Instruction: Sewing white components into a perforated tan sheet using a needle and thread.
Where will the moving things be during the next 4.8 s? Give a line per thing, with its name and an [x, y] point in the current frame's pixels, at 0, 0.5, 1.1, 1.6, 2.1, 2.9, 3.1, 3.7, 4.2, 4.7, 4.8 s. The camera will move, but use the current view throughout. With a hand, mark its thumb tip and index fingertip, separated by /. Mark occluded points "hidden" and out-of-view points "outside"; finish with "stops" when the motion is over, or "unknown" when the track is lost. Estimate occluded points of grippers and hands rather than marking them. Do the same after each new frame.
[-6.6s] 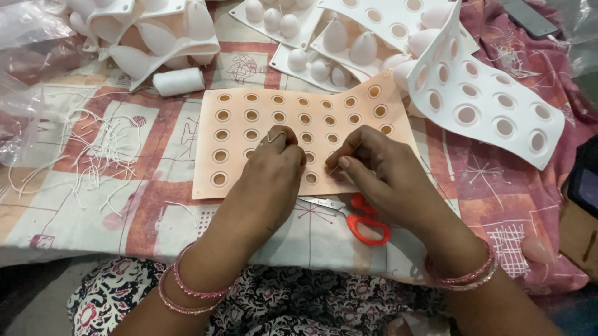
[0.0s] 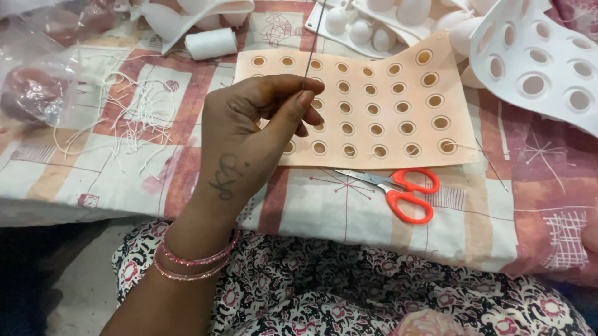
long metal needle: [313, 49] [314, 50] [265, 26] [165, 4] [253, 57] [369, 127] [373, 126] [391, 140] [394, 141] [380, 137] [382, 137]
short white thread piece: hidden hidden hidden [201, 187] [276, 185] [398, 187] [395, 182] [389, 192] [392, 188] [400, 184] [399, 184]
left hand: [308, 94]/[318, 87] [308, 99]/[317, 91] [265, 83]/[277, 70] [183, 50]/[198, 36] [241, 73]/[227, 28] [388, 189]/[388, 166] [390, 186]/[389, 167] [390, 186]/[387, 182] [390, 183]/[387, 179] [396, 189]/[389, 171] [395, 188]/[391, 173]

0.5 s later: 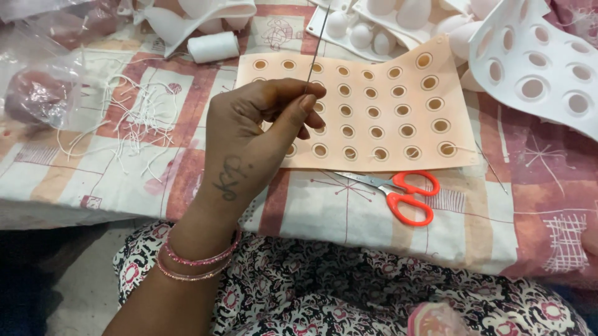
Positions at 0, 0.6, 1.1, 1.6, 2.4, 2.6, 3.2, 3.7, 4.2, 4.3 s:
long metal needle: [317, 50] [270, 28] [174, 7] [258, 58] [370, 125] [374, 124] [391, 138] [394, 139] [381, 135] [383, 136]
short white thread piece: hidden hidden [206, 184] [280, 182] [399, 185] [396, 180] [390, 189] [393, 185] [400, 181] [399, 181]
left hand: [311, 98]/[320, 91] [270, 82]/[281, 70] [190, 51]/[205, 38] [246, 73]/[233, 29] [389, 185]/[388, 163] [391, 183]/[390, 164] [391, 183]/[387, 179] [391, 180]/[388, 177] [396, 186]/[390, 168] [395, 185]/[392, 171]

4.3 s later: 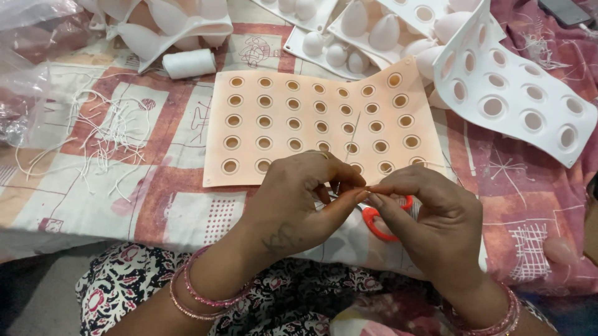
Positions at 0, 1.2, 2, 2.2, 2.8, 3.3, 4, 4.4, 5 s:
long metal needle: [350, 147] [321, 120] [335, 145] [337, 149] [357, 188] [359, 195] stops
short white thread piece: [367, 191] hidden hidden hidden [380, 178] [376, 167] [376, 171] stops
left hand: [363, 195]/[360, 181] [336, 150]/[346, 131] [334, 156]/[347, 142] [330, 158]/[349, 144] [355, 181]/[367, 173] [361, 186]/[371, 176] [362, 191]/[370, 180] stops

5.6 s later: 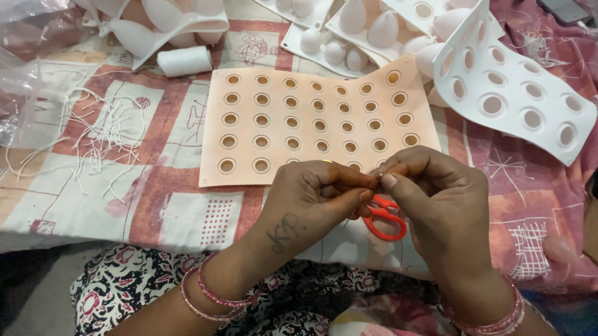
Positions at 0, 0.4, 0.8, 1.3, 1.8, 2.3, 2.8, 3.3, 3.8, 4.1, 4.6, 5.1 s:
long metal needle: [363, 199] [362, 199] [362, 199] [364, 189] [346, 207] [362, 198] [396, 152] [368, 154] [313, 190] [313, 191] [311, 194] [304, 190]
short white thread piece: [378, 173] [378, 173] [377, 173] [370, 181] [367, 201] [361, 191] [355, 177] [357, 184] [334, 222] [334, 222] [330, 222] [306, 197]
left hand: [367, 196]/[375, 182] [367, 196]/[374, 183] [368, 196]/[375, 185] [365, 192]/[365, 174] [356, 184]/[354, 173] [352, 177]/[344, 165] [349, 180]/[343, 167] [308, 184]/[294, 172] [299, 136]/[293, 137] [300, 137]/[293, 138] [302, 140]/[295, 138] [307, 164]/[300, 162]
right hand: [390, 177]/[387, 176] [389, 177]/[386, 176] [389, 178]/[386, 174] [382, 178]/[376, 173] [375, 178]/[359, 173] [371, 185]/[363, 173] [371, 179]/[364, 173] [357, 194]/[358, 177] [340, 220]/[338, 208] [339, 221]/[337, 210] [333, 211]/[332, 202] [315, 184]/[316, 170]

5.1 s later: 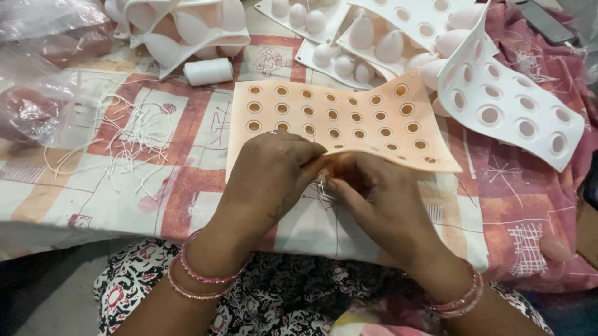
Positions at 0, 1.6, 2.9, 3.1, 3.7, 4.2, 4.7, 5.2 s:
long metal needle: [322, 187] [311, 139] [324, 143] [330, 137] [372, 116] hidden hidden hidden
short white thread piece: [324, 193] hidden [306, 162] [305, 163] [307, 175] stops
left hand: [326, 163]/[319, 161] outside [308, 168]/[303, 159] [303, 168]/[300, 162] [303, 166]/[302, 157] [300, 171]/[303, 162] [126, 127]/[142, 115] [156, 163]/[144, 166]
right hand: [333, 182]/[334, 169] [310, 158]/[313, 156] [317, 148]/[322, 145] [320, 147]/[319, 148] [362, 124]/[366, 118] [328, 183]/[337, 173] [319, 170]/[319, 163] [321, 161]/[321, 155]

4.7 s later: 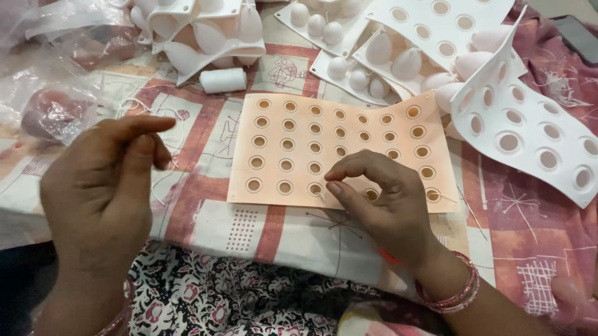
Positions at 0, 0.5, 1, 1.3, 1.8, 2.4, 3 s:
short white thread piece: hidden [173, 163] [367, 150] [370, 163] [381, 170] [377, 176] [369, 180]
left hand: [147, 140]/[163, 129] [177, 168]/[166, 169] [353, 151]/[344, 146] [368, 165]/[361, 161] [370, 171]/[366, 168] [372, 183]/[362, 169] [361, 181]/[356, 183]
right hand: [332, 188]/[333, 181] [336, 178]/[337, 172] [364, 160]/[365, 148] [381, 170]/[377, 154] [381, 177]/[378, 159] [382, 184]/[388, 164] [369, 193]/[380, 171]

